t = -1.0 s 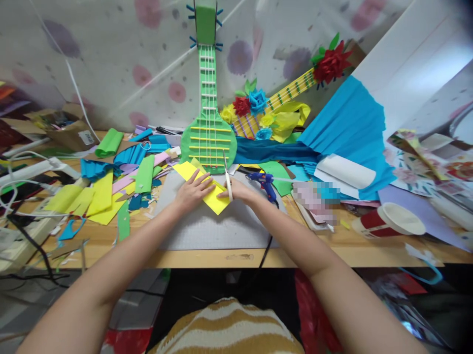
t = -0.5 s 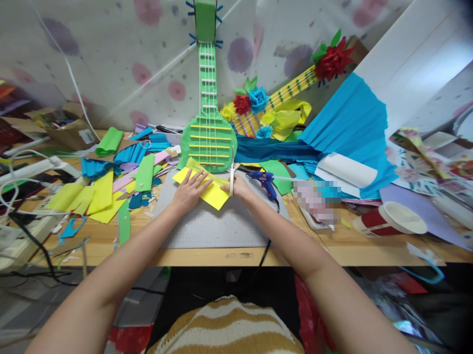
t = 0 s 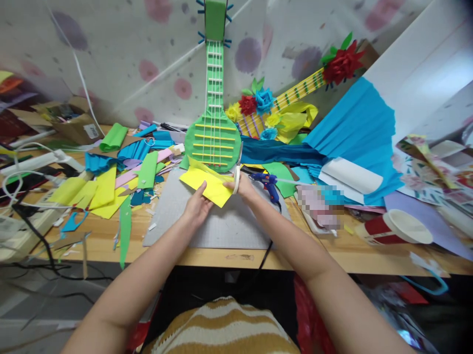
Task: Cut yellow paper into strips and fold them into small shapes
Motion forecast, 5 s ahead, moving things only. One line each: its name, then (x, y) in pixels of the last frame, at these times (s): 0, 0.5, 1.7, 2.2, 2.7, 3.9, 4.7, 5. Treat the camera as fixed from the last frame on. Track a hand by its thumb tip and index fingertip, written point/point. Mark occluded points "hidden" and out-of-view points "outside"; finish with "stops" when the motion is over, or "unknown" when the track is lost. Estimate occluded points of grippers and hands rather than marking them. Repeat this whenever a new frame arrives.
white-handled scissors: (238, 172) (240, 172) (244, 192) (237, 190) (234, 190) stops
folded yellow paper: (206, 184) (201, 173) (198, 166) (190, 164) (189, 169) stops
left hand: (206, 182)/(210, 182) (209, 178)/(206, 176) (202, 172)/(200, 168) (197, 165)/(192, 161) (195, 170)/(192, 167) stops
right hand: (222, 183)/(231, 178) (222, 183)/(232, 178) (248, 188)/(245, 209) (234, 183)/(231, 204) (233, 186)/(231, 204) stops

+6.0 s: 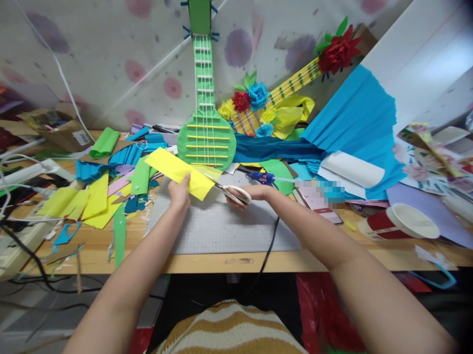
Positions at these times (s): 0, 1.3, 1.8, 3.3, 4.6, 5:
white-handled scissors: (228, 191) (230, 196) (227, 195) (226, 191) (226, 188) (228, 175)
folded yellow paper: (181, 173) (182, 181) (182, 179) (188, 181) (189, 182) (194, 184)
left hand: (189, 174)/(186, 171) (189, 179)/(185, 176) (190, 178)/(186, 175) (196, 180)/(193, 178) (195, 180)/(192, 178) (201, 184)/(199, 181)
right hand: (226, 192)/(228, 203) (228, 193)/(232, 210) (226, 189)/(224, 211) (220, 191)/(227, 202) (220, 194)/(229, 197) (215, 183)/(223, 182)

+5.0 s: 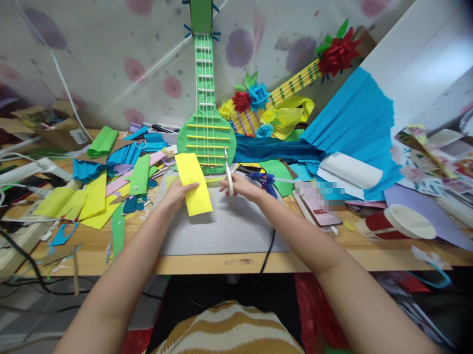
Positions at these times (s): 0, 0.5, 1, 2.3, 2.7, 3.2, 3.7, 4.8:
white-handled scissors: (228, 175) (225, 183) (236, 192) (237, 198) (238, 197) (232, 184) (231, 191) (214, 192)
folded yellow paper: (194, 184) (204, 192) (202, 191) (210, 188) (207, 183) (197, 185) (184, 185) (182, 182)
left hand: (201, 184)/(199, 181) (208, 189)/(207, 187) (204, 189)/(207, 182) (213, 184)/(214, 179) (207, 188)/(204, 175) (199, 186)/(196, 181) (190, 183)/(188, 177) (188, 180)/(188, 174)
right hand: (216, 183)/(224, 182) (210, 195)/(221, 186) (228, 201)/(233, 197) (241, 212)/(244, 208) (240, 210)/(243, 206) (213, 193)/(221, 186) (223, 195)/(227, 195) (209, 200)/(218, 200)

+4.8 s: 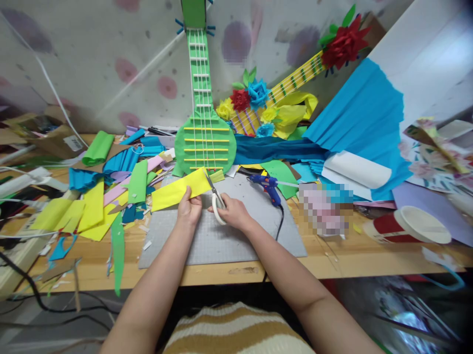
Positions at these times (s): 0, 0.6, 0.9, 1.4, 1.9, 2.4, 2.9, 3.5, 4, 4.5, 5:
white-handled scissors: (215, 198) (217, 199) (220, 198) (218, 200) (220, 196) (221, 196) (239, 184) (235, 193) (247, 205) (240, 205) (237, 205)
folded yellow paper: (181, 189) (181, 190) (181, 189) (174, 188) (184, 189) (186, 190) (193, 184) (211, 192) (202, 191) (208, 197) (210, 199)
left hand: (187, 187)/(187, 180) (188, 187)/(188, 180) (188, 186)/(186, 180) (179, 186)/(178, 179) (191, 188)/(190, 180) (193, 188)/(190, 181) (209, 192)/(206, 186) (218, 199)/(218, 193) (204, 197)/(207, 191) (211, 201)/(215, 190) (213, 202)/(216, 191)
right hand: (210, 207)/(219, 206) (212, 205)/(220, 206) (215, 204)/(222, 206) (214, 209)/(223, 209) (215, 203)/(222, 204) (217, 200)/(224, 204) (228, 188)/(232, 190) (225, 205)/(233, 199) (251, 220)/(253, 216) (246, 220)/(244, 215) (241, 221)/(244, 216)

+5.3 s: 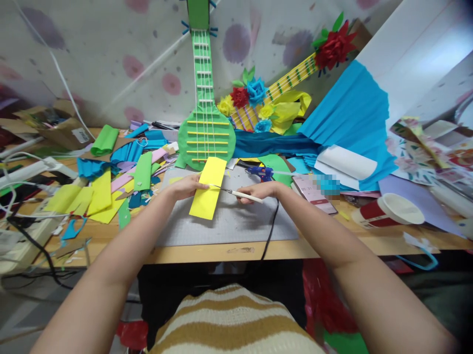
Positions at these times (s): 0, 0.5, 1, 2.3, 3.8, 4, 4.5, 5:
white-handled scissors: (236, 194) (235, 194) (234, 194) (233, 193) (229, 189) (229, 188) (227, 188) (226, 186)
left hand: (213, 189)/(214, 182) (210, 195)/(210, 187) (209, 196)/(212, 187) (205, 195)/(206, 194) (206, 191)/(207, 193) stops
right hand: (239, 206)/(241, 204) (238, 206)/(241, 204) (238, 203)/(241, 203) (236, 201)/(241, 201) (231, 190)/(233, 201) (230, 191)/(233, 200) (230, 190)/(232, 200) (229, 192)/(234, 196)

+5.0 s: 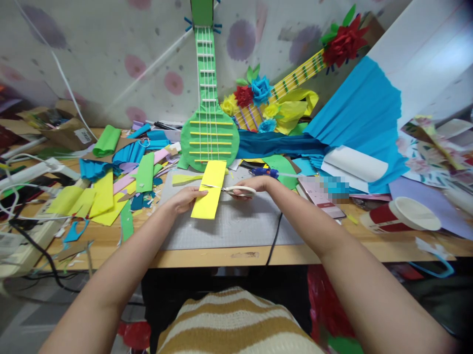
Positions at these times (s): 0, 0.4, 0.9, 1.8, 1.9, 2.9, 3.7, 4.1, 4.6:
white-handled scissors: (230, 189) (229, 188) (228, 188) (247, 189) (247, 190) hidden (255, 192) stops
folded yellow paper: (209, 191) (208, 191) (207, 198) (205, 187) (212, 187) (214, 184) (215, 182) (216, 179) (214, 178)
small yellow paper piece: hidden hidden hidden (222, 178) (222, 178) (229, 189) (217, 184) (216, 178) (215, 174)
left hand: (210, 193)/(213, 193) (210, 194)/(213, 193) (211, 194)/(213, 192) (208, 179)/(207, 177) (217, 178)/(216, 176) (214, 185)/(209, 175) (215, 180)/(214, 177) (214, 181)/(213, 176) (211, 184)/(212, 177)
right hand: (233, 194)/(238, 198) (232, 195)/(238, 196) (229, 195)/(236, 197) (246, 195)/(253, 192) (246, 193)/(251, 187) (231, 185)/(231, 181) (219, 180)/(221, 174) (222, 184)/(219, 177) (223, 184)/(221, 180)

